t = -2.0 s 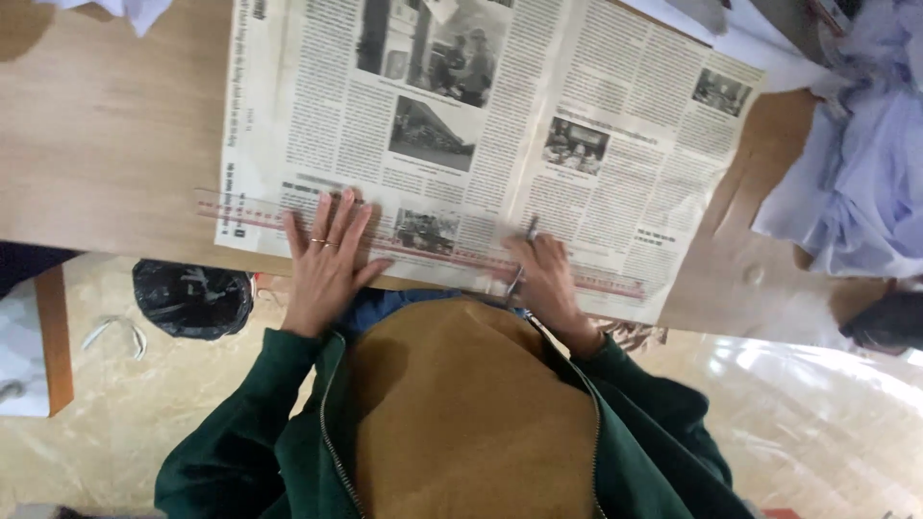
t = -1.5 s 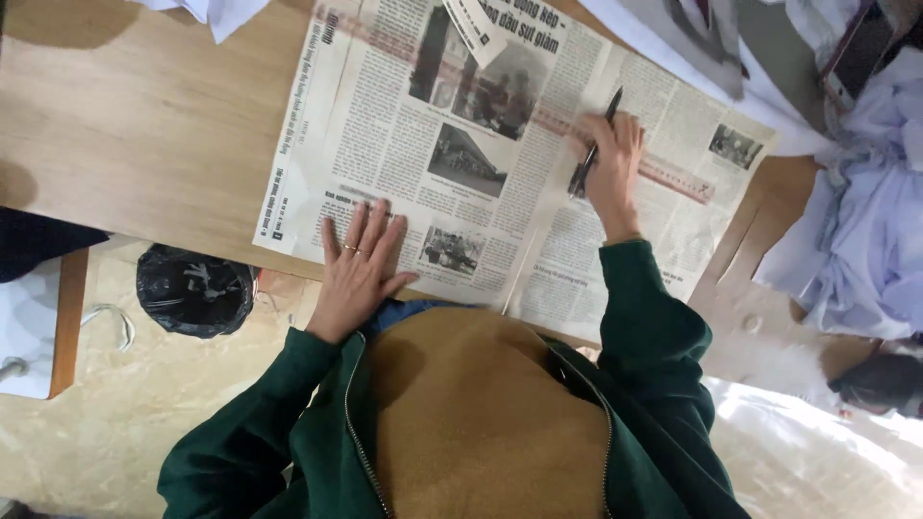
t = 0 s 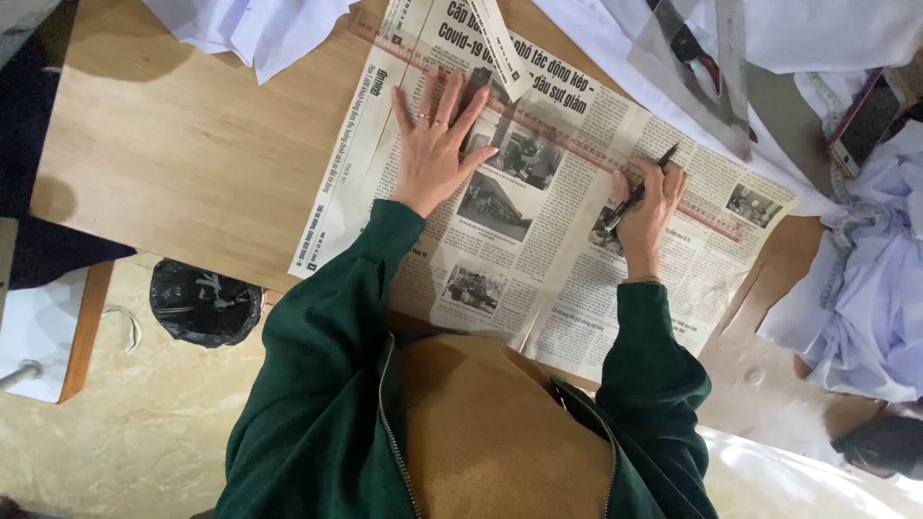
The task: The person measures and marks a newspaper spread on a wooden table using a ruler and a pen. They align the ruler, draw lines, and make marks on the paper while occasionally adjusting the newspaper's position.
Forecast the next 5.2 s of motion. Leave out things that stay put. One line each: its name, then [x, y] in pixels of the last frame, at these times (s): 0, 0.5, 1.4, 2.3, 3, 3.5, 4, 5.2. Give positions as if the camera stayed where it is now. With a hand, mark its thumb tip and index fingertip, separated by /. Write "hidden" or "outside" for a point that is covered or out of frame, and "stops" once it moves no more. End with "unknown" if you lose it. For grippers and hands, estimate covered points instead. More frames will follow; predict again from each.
clear ruler with red markings: [554, 127] [556, 128] [633, 162] [631, 154] [605, 152] [608, 151] [608, 152] [590, 142]
black pen: [640, 187] [640, 185] [819, 279] [818, 272] [785, 275] [811, 278] [776, 262] [803, 262]
left hand: [500, 147]/[486, 87] [502, 148]/[487, 87] [507, 144]/[510, 100] [680, 213]/[706, 213] [694, 220]/[729, 225] [695, 223]/[727, 220] [692, 222]/[723, 218] [650, 209]/[664, 182]
right hand: [618, 170]/[630, 160] [619, 170]/[633, 161] [812, 262]/[799, 262] [811, 251]/[796, 254] [774, 250]/[768, 262] [795, 254]/[783, 264] [766, 238]/[761, 252] [785, 239]/[775, 255]

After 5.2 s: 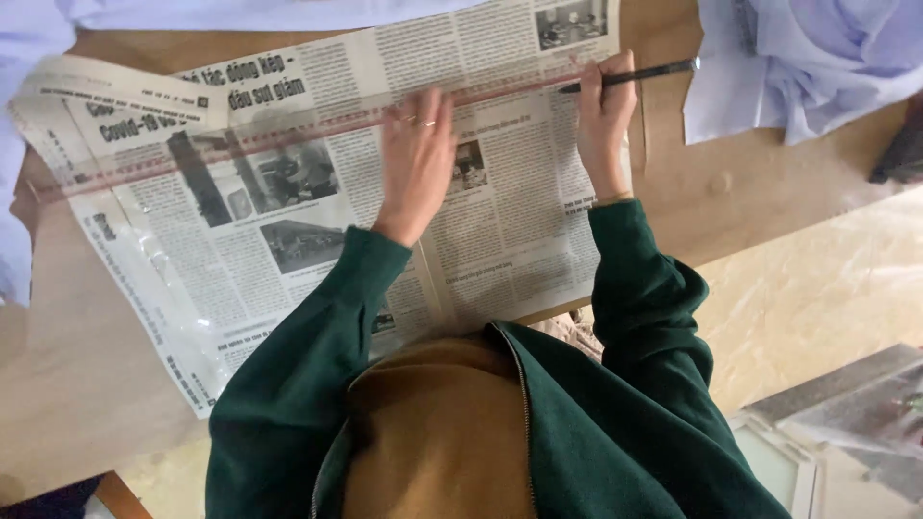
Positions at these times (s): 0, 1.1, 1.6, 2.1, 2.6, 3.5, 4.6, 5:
clear ruler with red markings: [332, 121] [299, 125] [299, 127] [295, 129] [291, 129] [291, 128] [288, 130] [283, 133]
black pen: [630, 76] [468, 110] [470, 110] [478, 96] [463, 101] stops
left hand: [454, 130]/[443, 93] [423, 167]/[398, 114] [423, 166]/[400, 115] [420, 164]/[396, 116] [424, 167]/[397, 118] [423, 166]/[396, 118] [423, 167]/[396, 118] [370, 154]/[334, 128]
right hand: [593, 66]/[598, 89] [436, 99]/[447, 114] [439, 98]/[449, 115] [439, 88]/[453, 106] [428, 91]/[439, 108] stops

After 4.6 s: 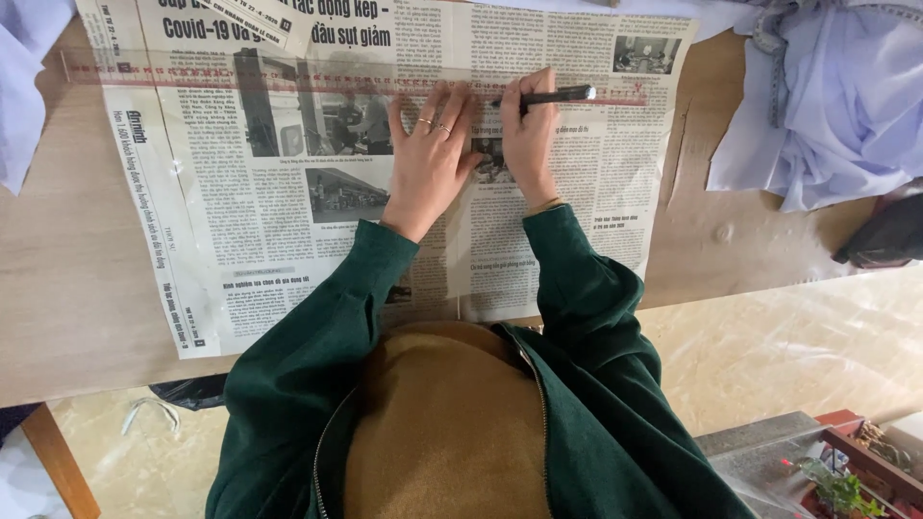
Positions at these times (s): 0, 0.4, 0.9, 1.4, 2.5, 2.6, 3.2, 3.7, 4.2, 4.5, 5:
clear ruler with red markings: [363, 79] [359, 81] [356, 85] [356, 92] [369, 88] [377, 83] [609, 143] [663, 214] [635, 182] [635, 188] [637, 196]
black pen: [544, 97] [551, 95] [483, 94] [415, 94] [448, 102] [456, 159] [661, 388] [655, 381] [633, 382] stops
left hand: [481, 151]/[475, 96] [436, 125]/[412, 90] [377, 127]/[351, 88] [368, 135]/[339, 94] [344, 115]/[338, 98] [372, 102]/[350, 81] [563, 159]/[538, 161] [667, 238]/[655, 218] [641, 198]/[646, 141] [638, 202]/[644, 142] [647, 203]/[651, 143]
right hand: [517, 82]/[520, 99] [519, 82]/[526, 103] [446, 86]/[459, 93] [377, 85]/[391, 96] [408, 109]/[424, 120] [440, 158]/[448, 164] [654, 370]/[642, 361] [648, 357]/[649, 379] [626, 349]/[633, 371] stops

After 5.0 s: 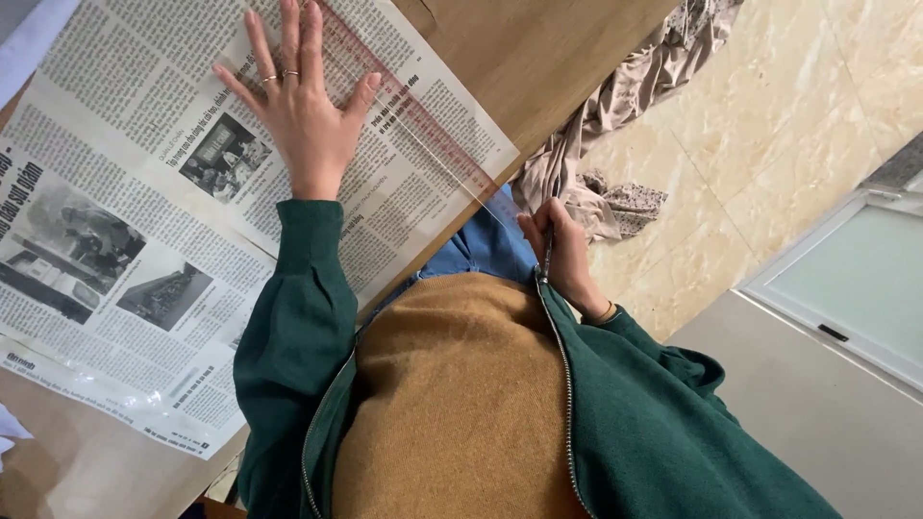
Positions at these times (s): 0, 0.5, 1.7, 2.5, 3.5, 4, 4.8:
clear ruler with red markings: [361, 75] [356, 74] [356, 77] [322, 104] [330, 103] [331, 103] [322, 100]
black pen: [548, 248] [547, 249] outside [524, 280] [524, 279] [502, 225] [512, 250]
left hand: [383, 68]/[312, 4] [383, 69]/[314, 9] [417, 110]/[307, 6] [375, 113]/[275, 35] [381, 113]/[279, 41] [392, 130]/[272, 39] [388, 131]/[268, 43]
right hand: [522, 217]/[544, 232] [518, 218]/[542, 233] [320, 7]/[320, 3] [491, 255]/[512, 262] [494, 253]/[516, 261] [479, 210]/[483, 218] [475, 246]/[481, 246]

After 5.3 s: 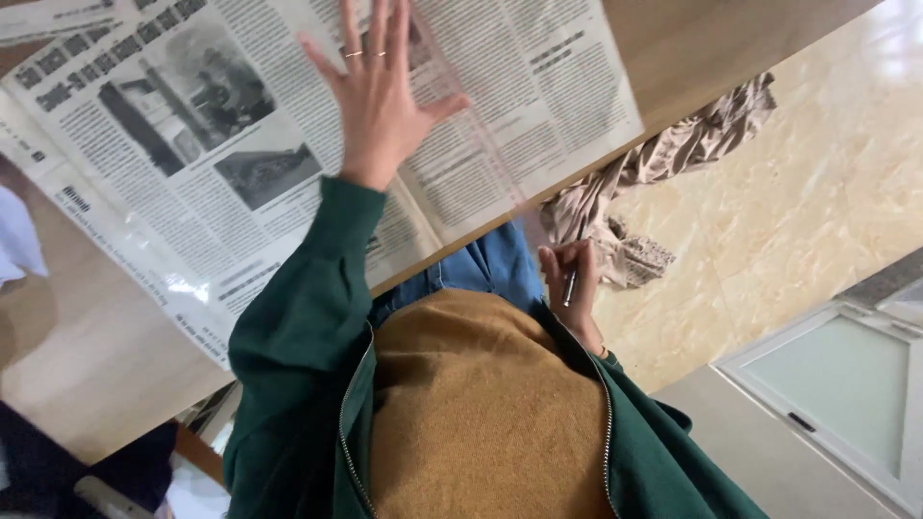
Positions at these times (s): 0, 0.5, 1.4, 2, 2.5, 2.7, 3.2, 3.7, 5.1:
clear ruler with red markings: [440, 72] [371, 97] [384, 105] [382, 110] [385, 114] [385, 113] [384, 118] [390, 121] [280, 143]
black pen: [571, 278] [509, 302] [504, 292] [505, 290] [506, 288] [507, 285] [498, 253] hidden [447, 337]
left hand: [477, 97]/outside [404, 119]/[343, 38] [404, 104]/[345, 35] [403, 106]/[345, 41] [404, 105]/[344, 39] [407, 106]/[345, 37] [423, 140]/[341, 29] [424, 143]/[347, 34] [290, 164]/[246, 135]
right hand: [546, 252]/[563, 266] [488, 277]/[505, 289] [485, 269]/[500, 283] [484, 271]/[499, 284] [485, 270]/[500, 282] [488, 268]/[501, 277] [486, 237]/[488, 245] unknown

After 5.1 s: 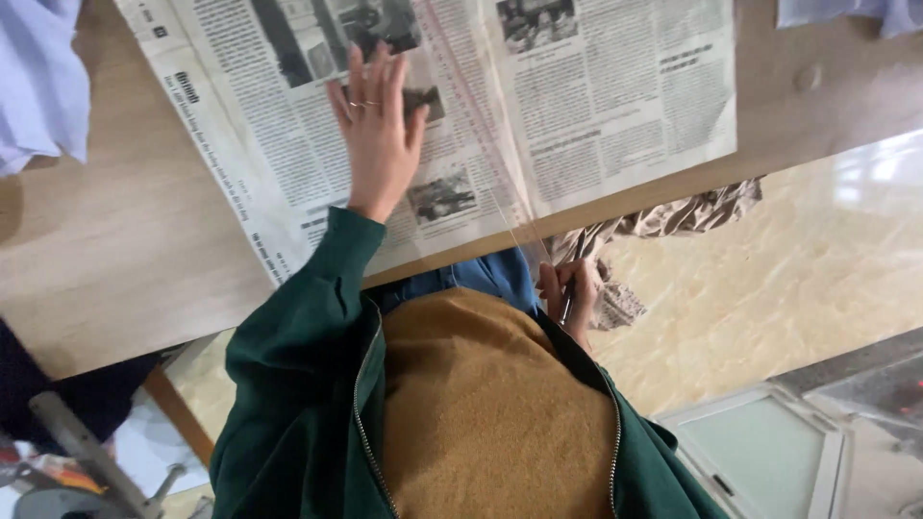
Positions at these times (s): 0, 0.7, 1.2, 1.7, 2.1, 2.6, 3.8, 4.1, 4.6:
clear ruler with red markings: [450, 72] [388, 117] [380, 118] [526, 48] [545, 72] [543, 124] [561, 143] [560, 142] [555, 125]
black pen: [567, 296] [482, 318] [504, 309] [618, 291] [654, 264] [638, 298] [603, 267] stops
left hand: [426, 101]/[403, 59] [405, 154]/[365, 101] [372, 163]/[328, 102] [432, 163]/[397, 99] [524, 145]/[507, 83] [511, 80]/[503, 44] [549, 123]/[542, 37] [546, 123]/[549, 50] [539, 105]/[552, 59]
right hand: [546, 267]/[557, 294] [462, 301]/[469, 326] [483, 291]/[491, 316] [600, 268]/[601, 287] [640, 234]/[641, 260] [618, 277]/[616, 308] [587, 246]/[599, 264] [581, 244]/[592, 260] [595, 233]/[604, 255]

